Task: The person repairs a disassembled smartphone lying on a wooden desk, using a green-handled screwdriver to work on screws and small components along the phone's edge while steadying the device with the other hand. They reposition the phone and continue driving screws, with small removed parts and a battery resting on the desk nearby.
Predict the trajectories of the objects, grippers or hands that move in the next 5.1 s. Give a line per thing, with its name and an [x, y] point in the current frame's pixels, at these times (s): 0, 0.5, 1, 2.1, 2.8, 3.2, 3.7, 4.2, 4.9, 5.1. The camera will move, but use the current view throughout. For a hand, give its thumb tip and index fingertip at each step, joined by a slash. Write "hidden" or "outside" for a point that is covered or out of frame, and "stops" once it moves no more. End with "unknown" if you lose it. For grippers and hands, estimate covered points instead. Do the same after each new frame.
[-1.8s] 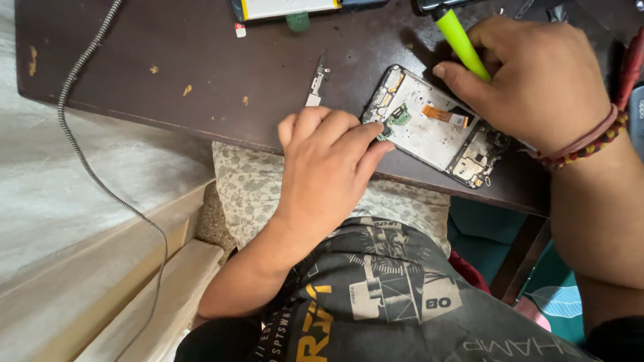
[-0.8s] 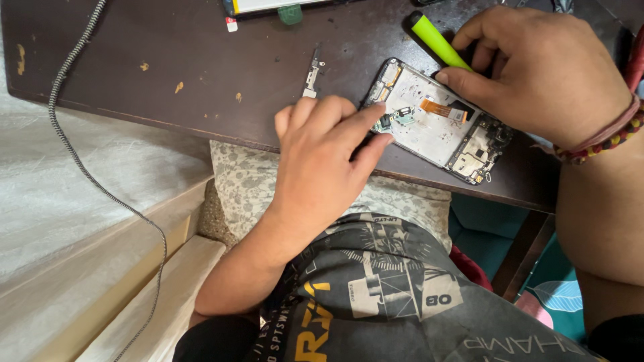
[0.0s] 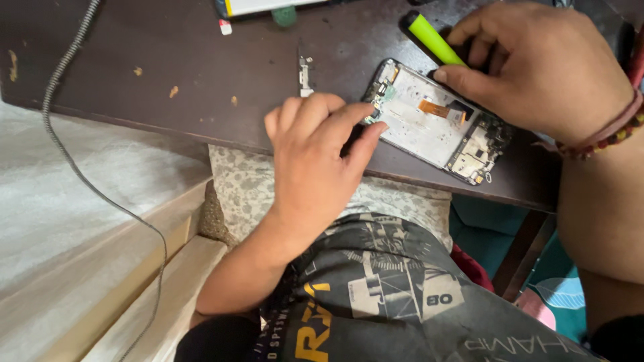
disassembled smartphone frame: [436, 122] [436, 122] [436, 122] [436, 122] [436, 122] [436, 122] [436, 122] [398, 130] [398, 133] [399, 138]
green-handled screwdriver: [446, 54] [414, 37] stops
small green circuit board: [378, 102] [374, 95] [375, 89] [375, 89] [397, 104] [393, 102] [370, 92] [368, 94] [367, 101] [367, 110]
left hand: [382, 132]/[370, 110] [378, 124]/[366, 104] [381, 123]/[367, 100] [378, 117]/[364, 100] [383, 123]/[380, 99] [375, 122]/[372, 91] [353, 126]/[355, 102] [366, 134]/[364, 111] [367, 139]/[365, 115] [364, 143]/[361, 112]
right hand: [446, 80]/[461, 43] [440, 81]/[447, 40] [404, 105]/[394, 79] [399, 95]/[390, 75] [410, 119]/[404, 86] [410, 102]/[412, 77] [378, 124]/[375, 113] [400, 108]/[386, 94] [399, 100]/[364, 79] [397, 105]/[362, 90]

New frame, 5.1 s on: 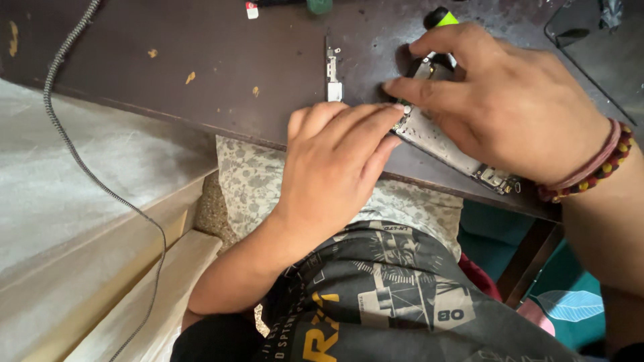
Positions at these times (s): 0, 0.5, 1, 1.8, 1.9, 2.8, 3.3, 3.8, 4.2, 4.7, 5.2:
disassembled smartphone frame: [441, 141] [450, 146] [467, 130] [462, 122] [463, 119] [460, 110] [456, 106] [456, 96] [456, 95] [452, 88] [459, 91]
green-handled screwdriver: [449, 20] [449, 20] [449, 20] [527, 62] [592, 70] [442, 211] [423, 218] [416, 220] [420, 218] [411, 217] [423, 224]
small green circuit board: [404, 109] [408, 110] [519, 49] stops
left hand: [396, 145]/[396, 111] [395, 143]/[401, 102] [404, 152]/[413, 96] [427, 171]/[441, 67] [425, 173]/[430, 75] [406, 178]/[406, 117] [401, 180]/[406, 116] [399, 178]/[403, 115] [398, 177]/[402, 114] [394, 170]/[398, 113] [399, 163]/[407, 115]
right hand: [433, 105]/[398, 87] [429, 103]/[426, 87] [534, 59]/[541, 34] [536, 112]/[542, 79] [538, 116]/[551, 88] [420, 185]/[436, 180] [409, 185]/[422, 196] [409, 179]/[416, 193] [409, 181]/[420, 191] [396, 172]/[401, 184] [404, 178]/[405, 187]

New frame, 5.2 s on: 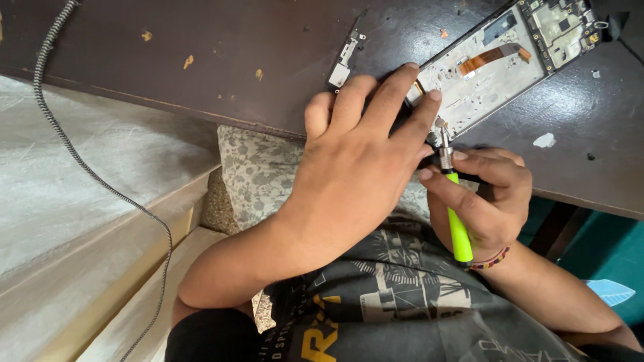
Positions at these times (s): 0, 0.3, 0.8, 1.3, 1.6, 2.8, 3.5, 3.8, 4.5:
disassembled smartphone frame: [499, 64] [503, 66] [513, 72] [514, 74] [513, 99] [493, 88] [487, 91] stops
green-handled screwdriver: [456, 218] [461, 221] [491, 193] [491, 194] [487, 211] [504, 202] [491, 192] [491, 194] [479, 198]
left hand: [422, 150]/[434, 96] [415, 152]/[443, 124] [445, 73]/[461, 48] unknown
right hand: [424, 167]/[427, 177] [424, 178]/[433, 187] [489, 136]/[487, 130] [474, 151]/[469, 150] [463, 169]/[462, 171] [449, 174]/[477, 168] [439, 159]/[469, 156] [437, 161]/[467, 157] [437, 162]/[467, 162]

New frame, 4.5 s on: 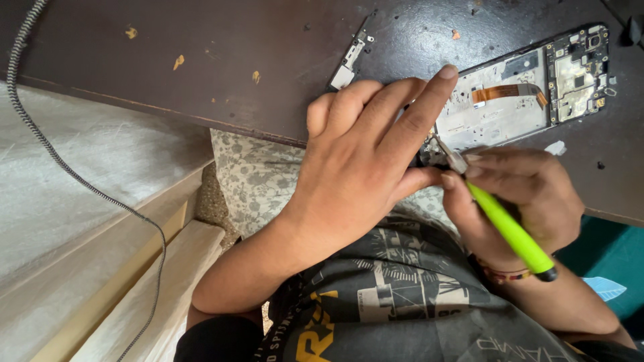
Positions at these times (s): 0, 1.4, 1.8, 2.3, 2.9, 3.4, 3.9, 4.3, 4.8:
disassembled smartphone frame: [508, 96] [516, 97] [527, 90] [499, 98] [432, 69] [436, 65] stops
green-handled screwdriver: [493, 209] [546, 223] [590, 229] [563, 251] [620, 233] [565, 208] [567, 209] [545, 223] [530, 233]
left hand: [441, 183]/[449, 71] [458, 191]/[445, 101] [448, 195]/[449, 164] [449, 210]/[457, 201] [467, 188]/[461, 148] [468, 185]/[459, 138] stops
right hand: [447, 169]/[480, 171] [493, 186]/[525, 192] [545, 192]/[576, 196] [517, 215]/[522, 213] [592, 215]/[558, 182] [495, 186]/[525, 178] [497, 187]/[525, 180] [483, 187]/[514, 188] [477, 187]/[514, 196]

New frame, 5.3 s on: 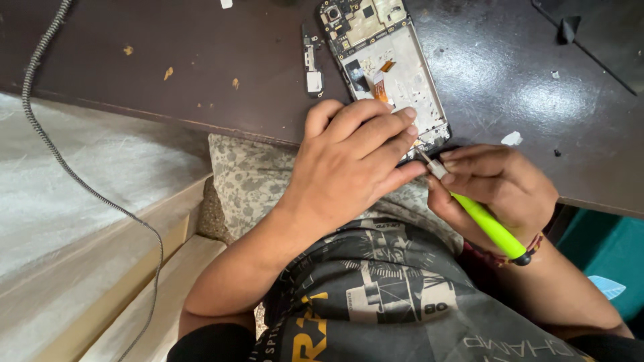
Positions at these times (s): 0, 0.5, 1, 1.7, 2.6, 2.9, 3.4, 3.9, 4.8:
green-handled screwdriver: [471, 207] [475, 207] [456, 209] [443, 216] [442, 217] [440, 214] [441, 213] [446, 215] [451, 209]
left hand: [420, 169]/[411, 131] [412, 177]/[412, 128] [399, 183]/[415, 107] [395, 180]/[413, 110] [399, 183]/[415, 113] [402, 186]/[417, 112] [397, 174]/[403, 140] [390, 164]/[394, 151] [392, 160]/[404, 142]
right hand: [428, 177]/[451, 176] [428, 185]/[453, 180] [412, 189]/[435, 184] [402, 192]/[427, 191] [405, 196]/[432, 195] [403, 193]/[429, 190] [404, 189]/[431, 187] [408, 191]/[435, 190] [415, 185]/[441, 186]

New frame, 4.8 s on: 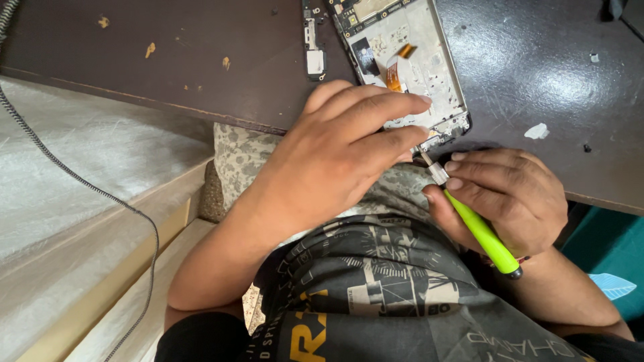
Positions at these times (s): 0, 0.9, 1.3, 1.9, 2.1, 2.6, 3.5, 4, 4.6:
green-handled screwdriver: [467, 214] [464, 214] [460, 214] [454, 214] [457, 214] [453, 216] [462, 215] [461, 214] [456, 215]
left hand: [402, 157]/[417, 136] [402, 154]/[406, 145] [402, 153]/[406, 144] [400, 153]/[406, 142] [397, 154]/[407, 141] [396, 156]/[407, 143] [400, 152]/[408, 141] stops
right hand: [426, 185]/[457, 188] [422, 183]/[456, 186] [421, 181]/[453, 186] [418, 181]/[450, 191] [421, 183]/[453, 190] [420, 177]/[444, 190] [425, 183]/[457, 190] [425, 180]/[456, 188] [423, 178]/[450, 189]

